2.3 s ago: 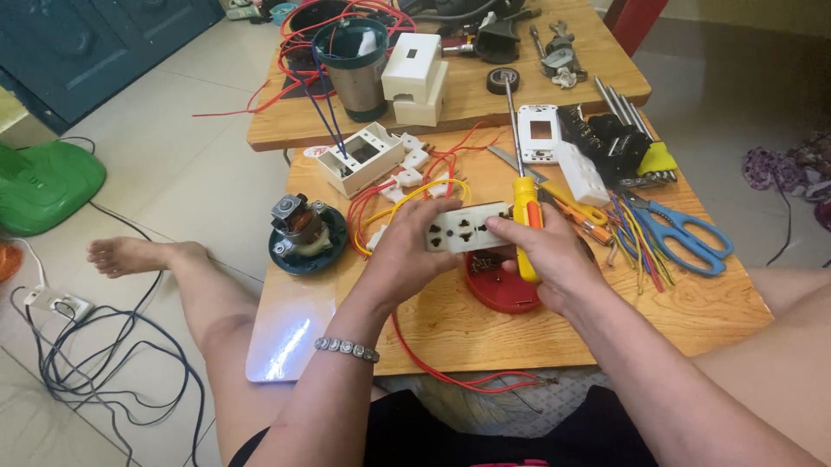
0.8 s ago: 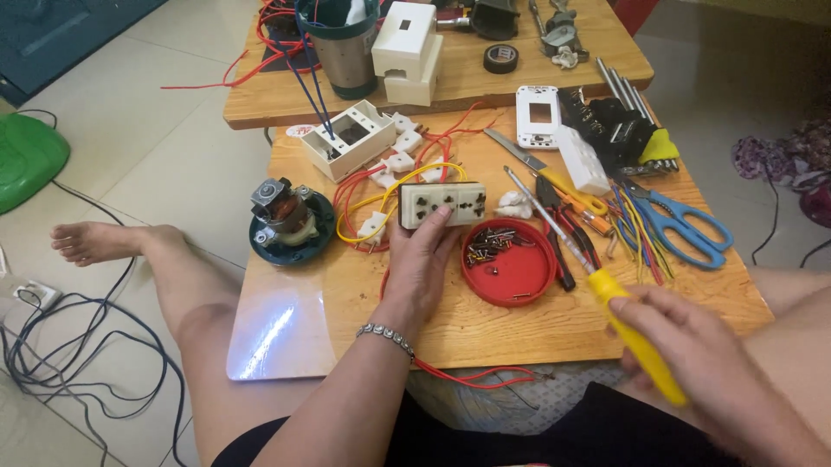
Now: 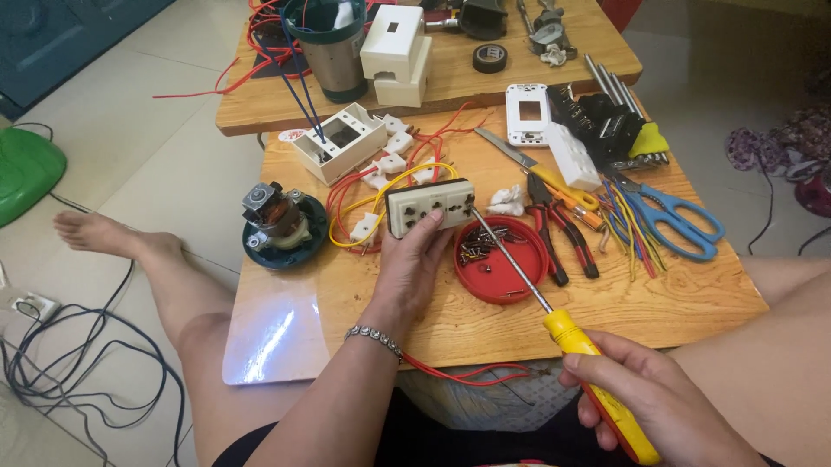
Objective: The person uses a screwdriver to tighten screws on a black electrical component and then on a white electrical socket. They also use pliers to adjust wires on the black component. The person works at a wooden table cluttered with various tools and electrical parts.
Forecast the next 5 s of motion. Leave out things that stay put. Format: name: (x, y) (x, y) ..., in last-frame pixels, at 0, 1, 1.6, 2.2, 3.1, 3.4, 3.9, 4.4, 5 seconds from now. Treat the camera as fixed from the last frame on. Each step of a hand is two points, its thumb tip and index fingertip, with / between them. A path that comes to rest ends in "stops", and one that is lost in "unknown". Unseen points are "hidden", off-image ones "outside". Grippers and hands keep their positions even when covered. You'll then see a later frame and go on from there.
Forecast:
yellow and red screwdriver: (560, 324) (568, 319) (575, 316) (553, 347) (550, 357) (551, 357) (556, 357) stops
right hand: (579, 359)/(561, 352) (617, 326)/(558, 337) (577, 356)/(599, 318) (558, 324)/(533, 339) (527, 317)/(519, 332) (519, 313)/(515, 325) (518, 278)/(495, 300) (500, 274)/(496, 277) (489, 251)/(485, 264)

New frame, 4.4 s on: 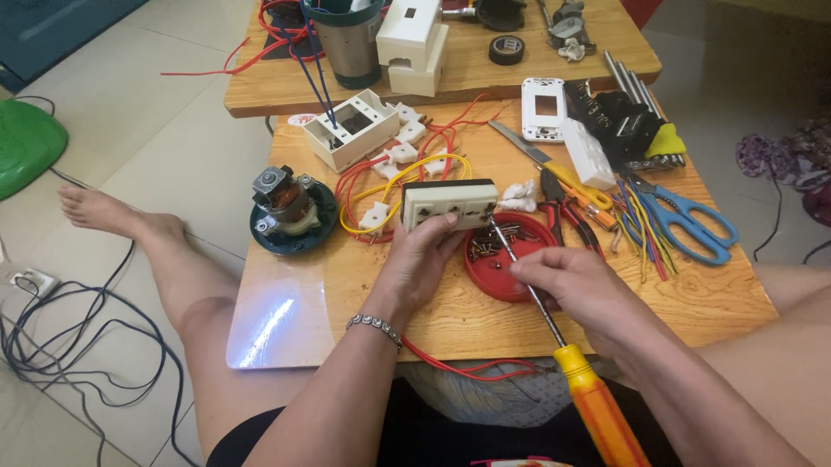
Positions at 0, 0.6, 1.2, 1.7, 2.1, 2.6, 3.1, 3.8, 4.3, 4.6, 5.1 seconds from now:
yellow and red screwdriver: (570, 357) (574, 360) (576, 360) (577, 361) (575, 360) (584, 355) (582, 354) (581, 354) (599, 354) (597, 365) (597, 372)
left hand: (459, 221)/(436, 185) (460, 221)/(440, 188) (463, 220)/(440, 188) (466, 222)/(442, 188) (462, 221)/(438, 190) (468, 223)/(443, 189) (466, 221)/(444, 190) (465, 220)/(442, 189) (455, 216)/(436, 190) (453, 216)/(436, 192) (445, 212)/(433, 191)
right hand: (516, 270)/(511, 273) (506, 247)/(500, 260) (494, 249)/(505, 255) (495, 229)/(489, 243) (484, 216)/(491, 233) (499, 215)/(500, 232) (489, 218)/(499, 233) (499, 211)/(491, 228) (528, 246)/(539, 240) (535, 269)/(530, 265) (513, 283)/(507, 278)

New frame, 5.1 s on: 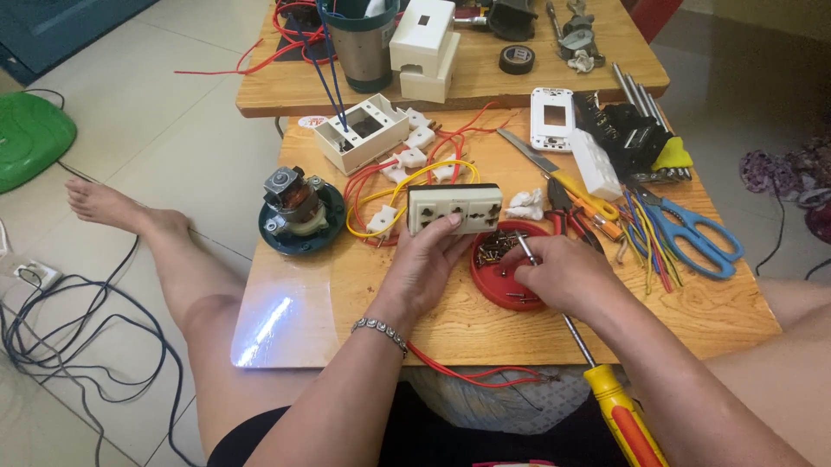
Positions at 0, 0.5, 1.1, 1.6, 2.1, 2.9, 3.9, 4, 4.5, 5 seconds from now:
yellow and red screwdriver: (600, 376) (604, 375) (586, 331) (541, 263) (530, 249) (558, 282) (548, 289) stops
white socket cover: (456, 209) (454, 207) (449, 200) (450, 184) (461, 177) stops
black socket base: (453, 185) (453, 184) hidden hidden (446, 165) (448, 152) (447, 150) (447, 149) (453, 151) (455, 152)
left hand: (452, 214)/(440, 193) (439, 204)/(436, 190) (392, 185)/(428, 191) (407, 174)/(423, 183) (420, 176)/(434, 173) (429, 171)/(438, 170) (426, 169)/(439, 166) (426, 170)/(437, 168) (432, 170)/(443, 169) (436, 172)/(436, 176)
right hand: (518, 286)/(511, 281) (522, 277)/(519, 271) (550, 271)/(551, 262) (511, 212)/(510, 199) (515, 288)/(548, 252) (579, 310)/(574, 295) (585, 301)/(555, 311) (591, 303)/(560, 311) (593, 305)/(532, 308) (581, 306)/(553, 328)

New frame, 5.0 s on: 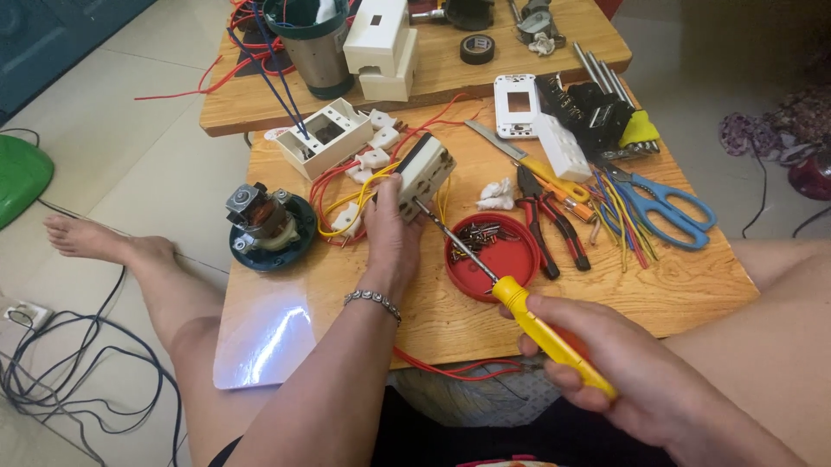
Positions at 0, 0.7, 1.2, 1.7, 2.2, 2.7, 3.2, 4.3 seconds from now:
right hand: (542, 300)/(519, 324) (557, 306)/(506, 311) (532, 333)/(529, 274) (541, 315)/(515, 311) (533, 318)/(514, 330) (556, 328)/(523, 339) (540, 346)/(533, 283) (549, 324)/(523, 314)

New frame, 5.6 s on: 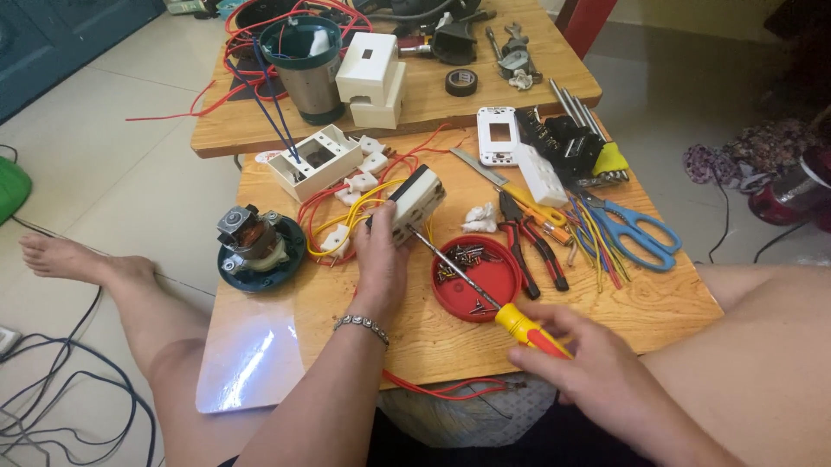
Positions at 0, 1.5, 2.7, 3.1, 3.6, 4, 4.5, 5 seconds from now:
yellow and red screwdriver: (509, 317) (518, 364) (512, 375) (517, 375) (516, 378) (525, 379) (526, 369) (526, 371)
white socket cover: (418, 204) (432, 223) (432, 221) (434, 221) stops
black socket base: (406, 184) (424, 206) (422, 203) (425, 203) stops
left hand: (386, 205)/(392, 205) (399, 219)/(407, 227) (408, 211)/(400, 224) (409, 211)/(403, 223) (405, 214)/(401, 224) (406, 212)/(403, 223) (413, 215)/(412, 225) (411, 216)/(409, 229)
right hand: (517, 356)/(522, 315) (494, 330)/(478, 349) (454, 305)/(450, 304) (446, 293)/(446, 290) (428, 254)/(425, 270) (421, 267)/(432, 267) (423, 250)/(433, 257) (429, 250)/(438, 256)

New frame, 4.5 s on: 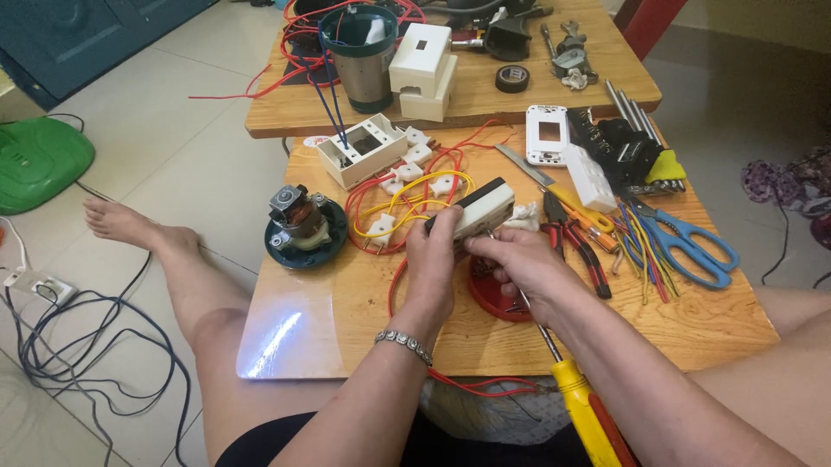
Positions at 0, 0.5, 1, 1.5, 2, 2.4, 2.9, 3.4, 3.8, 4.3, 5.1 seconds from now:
yellow and red screwdriver: (566, 372) (567, 374) (598, 371) (600, 384) (609, 372) (553, 316) (540, 292) (530, 294) stops
white socket cover: (480, 213) (483, 214) (463, 212) (463, 213) (463, 213) (466, 209) (467, 211) (468, 204) (480, 195) (558, 167) (611, 121)
black socket base: (474, 197) (475, 196) (453, 192) (453, 192) (450, 190) (452, 187) (452, 191) (453, 191) (459, 197) (447, 199) (457, 184)
left hand: (458, 207)/(453, 218) (455, 209)/(450, 222) (439, 200)/(431, 216) (440, 200)/(432, 218) (425, 192)/(438, 205) (439, 200)/(443, 208) (443, 202)/(448, 209) (457, 197)/(444, 208) (457, 193)/(449, 203) (414, 195)/(437, 203) (426, 187)/(452, 182)
right hand: (465, 243)/(474, 251) (472, 243)/(479, 251) (543, 265)/(544, 267) (529, 299)/(522, 296) (546, 263)/(545, 270) (514, 228)/(514, 216) (498, 213)/(503, 204) (489, 180)/(505, 184) (467, 185)/(497, 173) (581, 145)/(558, 162) (617, 149)/(641, 128)

